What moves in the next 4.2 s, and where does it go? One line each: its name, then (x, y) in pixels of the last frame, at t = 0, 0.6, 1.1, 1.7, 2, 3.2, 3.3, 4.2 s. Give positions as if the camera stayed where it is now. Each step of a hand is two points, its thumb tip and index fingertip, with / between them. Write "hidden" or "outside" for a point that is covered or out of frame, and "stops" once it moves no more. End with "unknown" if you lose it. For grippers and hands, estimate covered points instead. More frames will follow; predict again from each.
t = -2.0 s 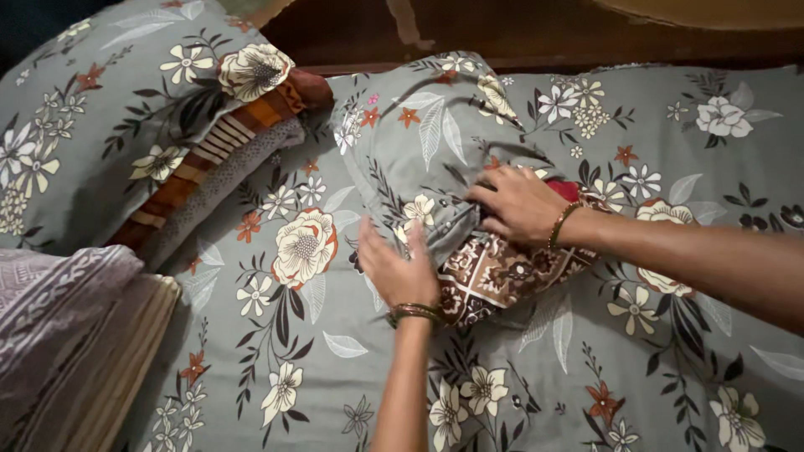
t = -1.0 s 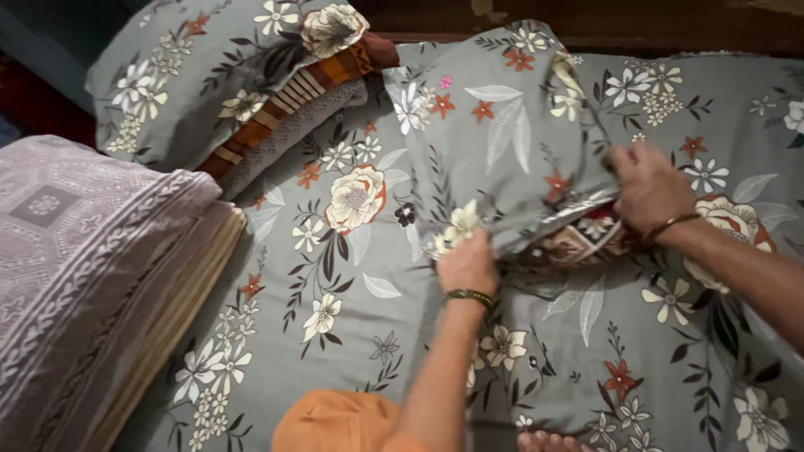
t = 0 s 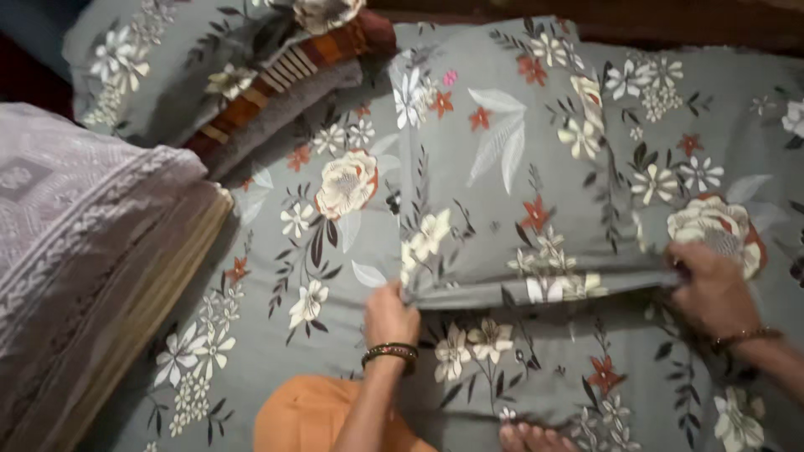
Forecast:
grey floral pillowcase: (513, 169) (511, 190) (510, 184) (510, 189) (508, 191) (504, 196) (507, 196) (521, 203)
left hand: (405, 301)/(407, 289) (405, 275)/(381, 258) (453, 169)/(437, 175) (442, 240)/(427, 245) (442, 233)/(422, 230) (444, 243)/(435, 244) (446, 260)/(439, 264) (447, 279)/(439, 278)
right hand: (686, 283)/(676, 264) (640, 204)/(629, 193) (548, 139)/(562, 133) (567, 179)/(579, 172) (551, 186)/(573, 173) (563, 209)/(573, 201) (570, 210)/(582, 201) (628, 219)/(633, 214)

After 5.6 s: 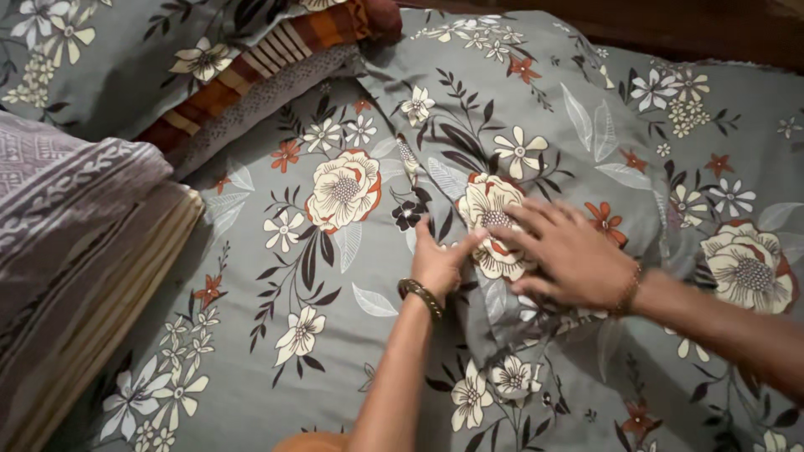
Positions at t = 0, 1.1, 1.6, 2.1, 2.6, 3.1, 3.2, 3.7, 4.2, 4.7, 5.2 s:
grey floral pillowcase: (528, 182) (510, 173) (512, 165) (518, 191) (540, 191) (543, 180) (532, 179) (528, 192) (526, 140) (514, 152) (520, 156)
left hand: (480, 236)/(423, 214) (470, 265)/(478, 235) (464, 268)/(456, 251) (433, 334)/(448, 313) (470, 203)/(450, 198) (465, 201)/(441, 208) (459, 214)/(436, 221) (489, 94)/(434, 61) (470, 68)/(419, 18) (516, 178)/(493, 132) (504, 238)/(484, 194)
right hand: (509, 285)/(487, 222) (491, 266)/(490, 231) (573, 229)/(565, 216) (634, 314)/(613, 285) (627, 184)/(622, 178) (606, 168)/(617, 169) (609, 193)/(621, 197) (586, 79)/(615, 54) (579, 40)/outside (534, 170)/(521, 133) (556, 237)/(546, 193)

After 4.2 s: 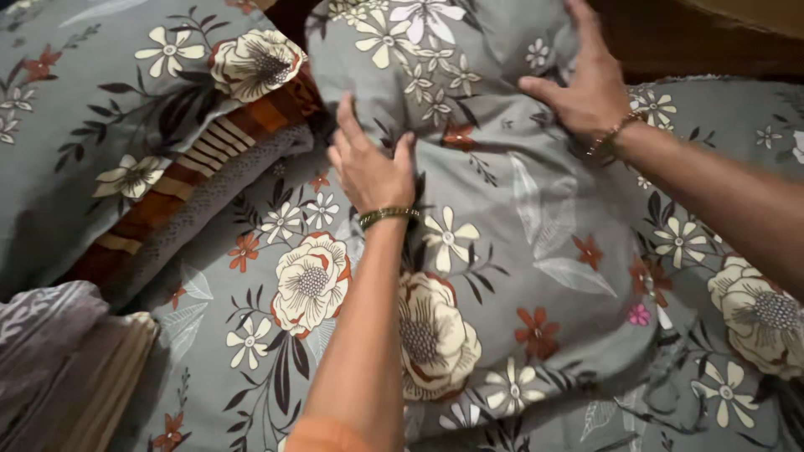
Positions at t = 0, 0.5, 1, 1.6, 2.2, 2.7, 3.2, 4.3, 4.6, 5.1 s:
grey floral pillowcase: (490, 207) (477, 230) (481, 251) (481, 247) (481, 233) (538, 186) (525, 303) (525, 296) (515, 302) (498, 299)
left hand: (413, 143)/(347, 104) (485, 259)/(450, 212) (481, 349)/(448, 302) (467, 326)/(366, 296) (442, 330)/(420, 342) (488, 336)/(459, 327) (382, 311)/(416, 289) (393, 312)/(401, 303) (396, 310)/(414, 308) (413, 314)/(420, 307)
right hand: (524, 95)/(567, 8) (504, 245)/(480, 206) (542, 337)/(519, 285) (609, 284)/(608, 238) (581, 283)/(594, 228) (685, 98)/(668, 81) (476, 366)/(438, 331) (562, 190)/(585, 133) (495, 227)/(497, 178) (445, 184)/(449, 139)

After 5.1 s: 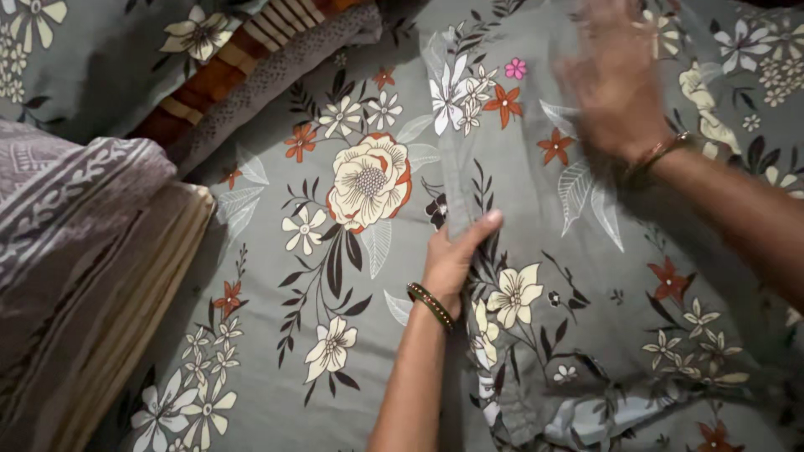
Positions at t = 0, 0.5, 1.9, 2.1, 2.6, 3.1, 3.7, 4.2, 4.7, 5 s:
grey floral pillowcase: (584, 220) (591, 207) (562, 243) (576, 243) (569, 251) (576, 252) (574, 252) (585, 269) (579, 261) (591, 271)
left hand: (492, 220)/(489, 220) (489, 212)/(445, 199) (395, 163)/(368, 163) (428, 114)/(414, 124) (407, 94)/(380, 96) (354, 111)/(355, 119) (419, 196)/(423, 215) (440, 269)/(429, 277) (434, 207)/(412, 224) (462, 218)/(416, 219)
right hand: (554, 85)/(569, 31) (672, 50)/(693, 22) (632, 33)/(651, 19) (590, 62)/(603, 60) (590, 36)/(589, 29) (535, 112)/(528, 83) (535, 118)/(550, 112) (548, 182)/(560, 160) (546, 326)/(554, 309) (532, 307)/(524, 244)

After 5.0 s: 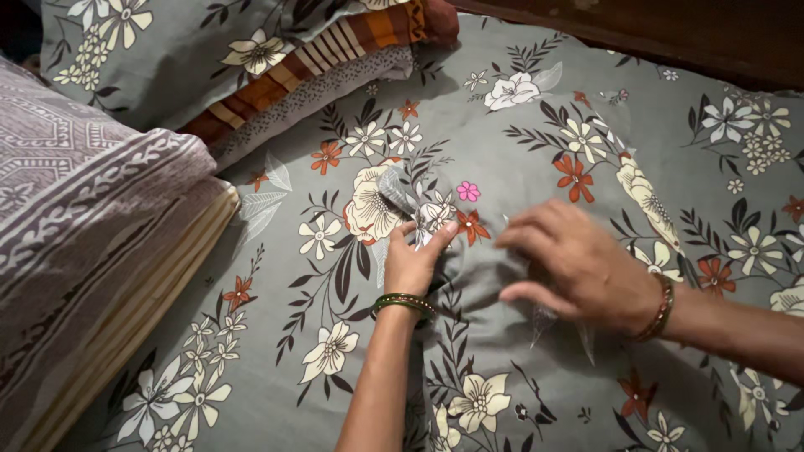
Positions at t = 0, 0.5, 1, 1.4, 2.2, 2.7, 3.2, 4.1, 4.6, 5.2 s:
grey floral pillowcase: (559, 282) (559, 292) (566, 292) (560, 300) (565, 271) (579, 218) (561, 231) (564, 236) (556, 235) (561, 240)
left hand: (453, 227)/(413, 226) (457, 224)/(424, 222) (461, 223)/(421, 222) (457, 224)/(428, 222) (478, 176)/(432, 161) (525, 53)/(461, 1) (519, 260)/(486, 208) (461, 365)/(413, 356) (422, 377)/(408, 356) (449, 354)/(410, 342)
right hand: (502, 303)/(501, 249) (495, 385)/(482, 362) (501, 418)/(492, 394) outside/(507, 443) (581, 167)/(615, 131) (621, 63)/(655, 38) (583, 236)/(597, 189) (688, 342)/(686, 333) (650, 385)/(681, 326) (686, 400)/(714, 366)

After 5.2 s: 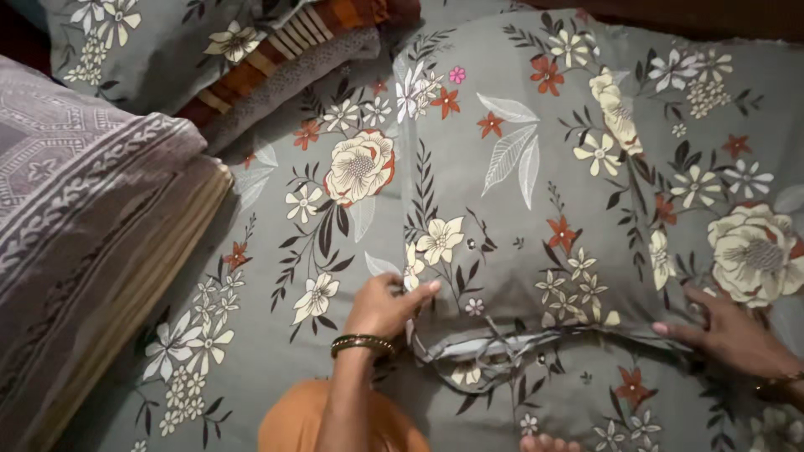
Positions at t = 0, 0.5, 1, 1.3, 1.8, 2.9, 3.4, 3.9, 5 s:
grey floral pillowcase: (530, 186) (535, 183) (541, 174) (539, 180) (547, 184) (533, 182) (528, 176) (543, 124) (533, 132)
left hand: (437, 290)/(406, 288) (445, 299)/(413, 287) (429, 330)/(410, 313) (405, 243)/(392, 223) (544, 248)/(514, 202) (500, 119)/(470, 84) (479, 177)/(403, 151) (512, 63)/(462, 19) (459, 251)/(411, 208)
right hand: (661, 328)/(689, 298) (656, 330)/(684, 295) (683, 347)/(701, 325) (711, 243)/(722, 208) (547, 263)/(537, 214) (575, 96)/(592, 62) (587, 128)/(626, 95) (593, 50)/outside (647, 230)/(659, 194)

